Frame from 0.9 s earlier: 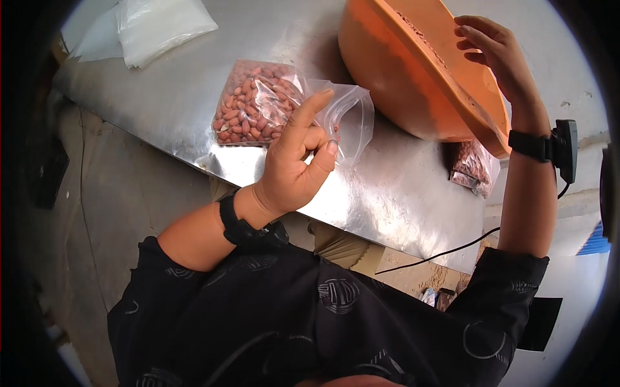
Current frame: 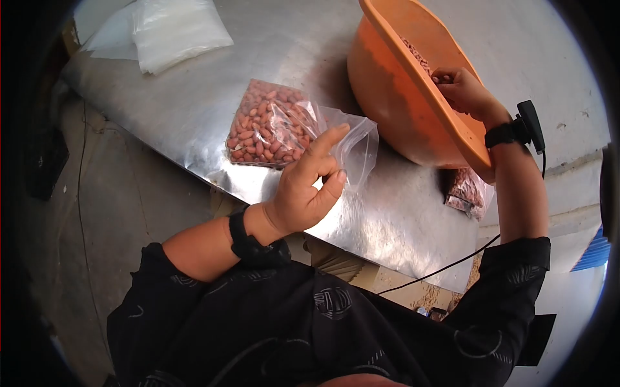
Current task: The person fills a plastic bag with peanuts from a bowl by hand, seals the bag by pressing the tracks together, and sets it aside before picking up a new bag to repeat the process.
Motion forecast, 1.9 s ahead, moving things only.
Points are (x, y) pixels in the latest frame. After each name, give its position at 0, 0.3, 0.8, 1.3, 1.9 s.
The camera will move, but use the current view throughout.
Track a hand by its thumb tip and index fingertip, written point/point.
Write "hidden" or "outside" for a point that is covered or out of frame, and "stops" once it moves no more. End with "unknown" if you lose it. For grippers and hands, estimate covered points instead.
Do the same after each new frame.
clear zip bag of peanuts: (291, 129) (291, 138) (282, 139) (286, 138) (284, 132)
handful of peanuts: (442, 79) (421, 90) (369, 120) hidden hidden
right hand: (432, 87)/(429, 85) (476, 107)/(473, 107) (348, 131)/(345, 130) (415, 92)/(404, 80) (414, 97)/(403, 98)

